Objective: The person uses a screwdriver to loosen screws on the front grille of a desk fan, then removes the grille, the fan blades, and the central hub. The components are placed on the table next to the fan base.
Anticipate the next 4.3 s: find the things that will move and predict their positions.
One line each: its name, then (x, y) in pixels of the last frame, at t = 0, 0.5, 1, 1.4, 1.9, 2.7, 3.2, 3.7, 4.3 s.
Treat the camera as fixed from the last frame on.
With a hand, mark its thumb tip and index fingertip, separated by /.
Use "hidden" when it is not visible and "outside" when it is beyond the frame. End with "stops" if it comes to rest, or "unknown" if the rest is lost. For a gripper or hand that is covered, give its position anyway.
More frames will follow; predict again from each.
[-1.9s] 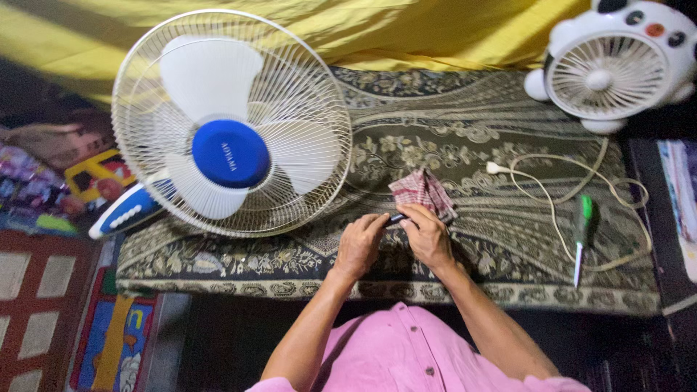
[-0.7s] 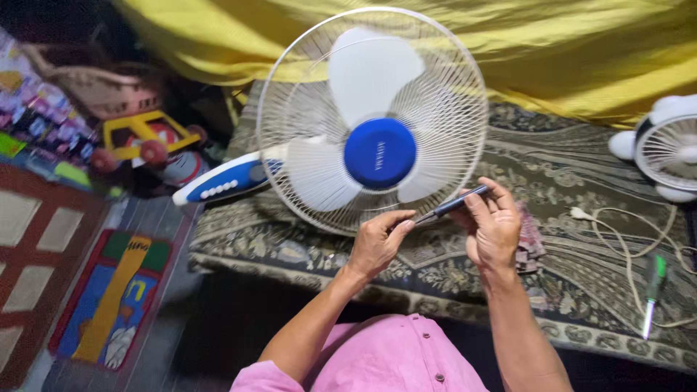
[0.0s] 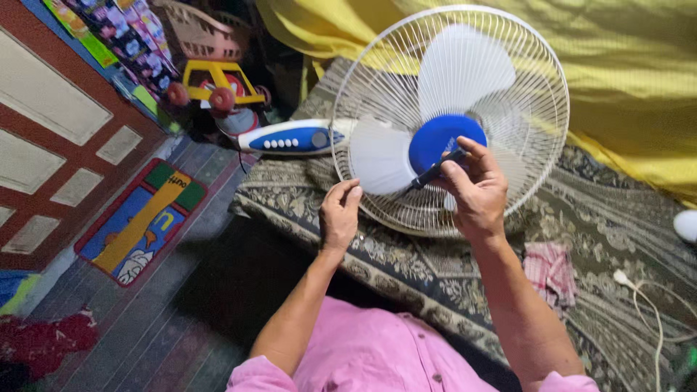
white and blue desk fan: (446, 131) (446, 131) (448, 142) (445, 139) (455, 144) (452, 151) stops
black-handled screwdriver: (432, 173) (349, 110) (306, 79) (304, 77) (346, 64) (378, 60) stops
left hand: (357, 188)/(356, 180) (315, 141)/(311, 126) (313, 134)/(317, 121) (312, 138)/(321, 132) (338, 126)/(345, 119) (351, 116)/(361, 107) stops
right hand: (449, 163)/(458, 137) (357, 93)/(368, 70) (309, 68)/(312, 43) (307, 64)/(307, 40) (356, 38)/(366, 18) (387, 30)/(402, 10) (388, 28)/(403, 7) (383, 24)/(394, 4) (384, 23)/(397, 9)

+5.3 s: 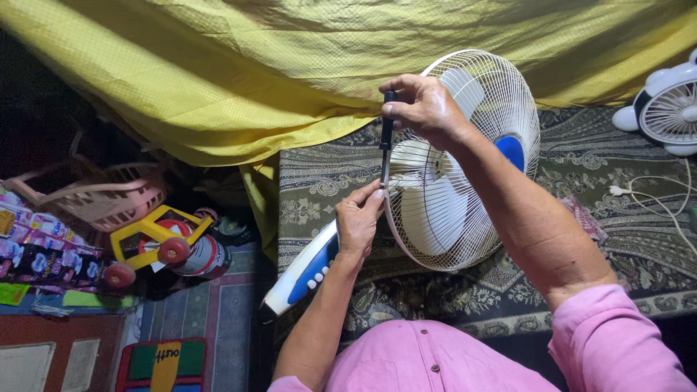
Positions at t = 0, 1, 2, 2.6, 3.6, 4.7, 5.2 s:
black-handled screwdriver: (387, 135) (386, 138) (386, 140) (386, 141) (385, 142) (375, 149) (350, 166)
left hand: (381, 192)/(382, 178) (381, 192)/(382, 179) (381, 193)/(383, 180) (381, 194)/(383, 181) (380, 195)/(383, 182) (374, 200)/(377, 189) (356, 213)/(355, 201)
right hand: (384, 109)/(381, 88) (379, 111)/(379, 89) (380, 116)/(380, 93) (380, 116)/(379, 94) (378, 116)/(376, 95) (367, 133)/(367, 106) (343, 155)/(341, 129)

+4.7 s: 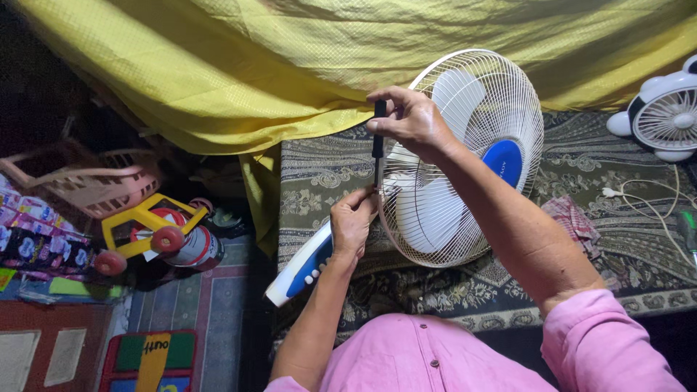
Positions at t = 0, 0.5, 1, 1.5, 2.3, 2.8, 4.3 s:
white and blue desk fan: (457, 166) (448, 161) (445, 166) (447, 168) (447, 156) (446, 156) (467, 161)
black-handled screwdriver: (378, 144) (351, 161) (351, 157) (431, 183) (397, 154) (353, 154) (395, 118)
left hand: (375, 196)/(378, 185) (356, 209)/(355, 196) (353, 210)/(352, 197) (354, 210)/(349, 199) (352, 207)/(344, 197) (355, 203)/(349, 195) (391, 175)/(388, 165)
right hand: (370, 127)/(370, 100) (345, 150)/(344, 124) (353, 136)/(352, 108) (427, 150)/(423, 134) (406, 129)/(402, 112) (350, 127)/(347, 111) (397, 91)/(390, 70)

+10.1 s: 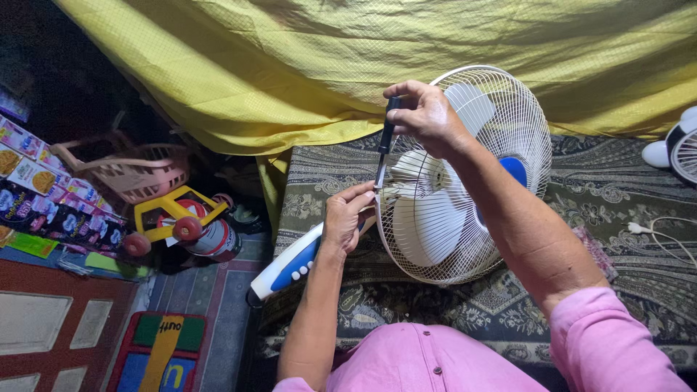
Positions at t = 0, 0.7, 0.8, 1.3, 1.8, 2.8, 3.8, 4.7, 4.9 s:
white and blue desk fan: (462, 181) (461, 180) (461, 181) (461, 181) (461, 180) (445, 179) (487, 191) stops
black-handled screwdriver: (386, 138) (384, 139) (384, 139) (384, 140) (383, 139) (446, 165) (661, 202) outside outside
left hand: (371, 194)/(375, 182) (370, 194)/(375, 183) (370, 194)/(374, 183) (369, 194)/(373, 183) (369, 194)/(373, 182) (347, 205)/(339, 193) (541, 225)/(544, 205) (615, 309)/(609, 301) (634, 310)/(626, 304)
right hand: (388, 116)/(385, 94) (389, 115)/(383, 94) (382, 117)/(385, 96) (382, 117)/(385, 94) (383, 115)/(382, 95) (433, 123)/(425, 114) (571, 177)/(571, 170) (610, 292)/(609, 285) (627, 298)/(621, 291)

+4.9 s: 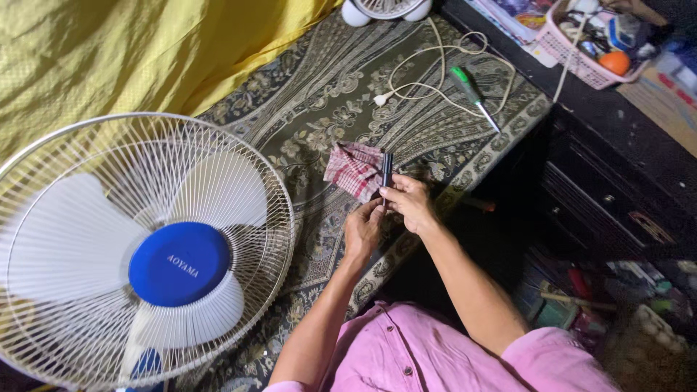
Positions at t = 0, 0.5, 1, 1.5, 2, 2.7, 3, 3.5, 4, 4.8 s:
white and blue desk fan: (150, 253) (150, 253) (150, 253) (150, 253) (150, 253) (150, 253) (198, 227) (201, 213) stops
black-handled screwdriver: (387, 179) (412, 145) (444, 110) (437, 104) (443, 110) stops
left hand: (381, 207)/(380, 200) (394, 149)/(404, 168) (423, 109)/(435, 113) (409, 114)/(417, 118) (324, 156)/(316, 146) (86, 322)/(65, 321) (73, 336)/(56, 337) (91, 326)/(88, 325) (98, 320)/(89, 321) (104, 326)/(105, 321)
right hand: (382, 189)/(382, 180) (413, 164)/(410, 153) (439, 131)/(438, 125) (434, 129)/(432, 120) (331, 144)/(323, 140) (207, 129)/(205, 120) (212, 91)/(217, 87) (213, 80)/(225, 98) (211, 80)/(217, 88) (211, 86)/(217, 89)

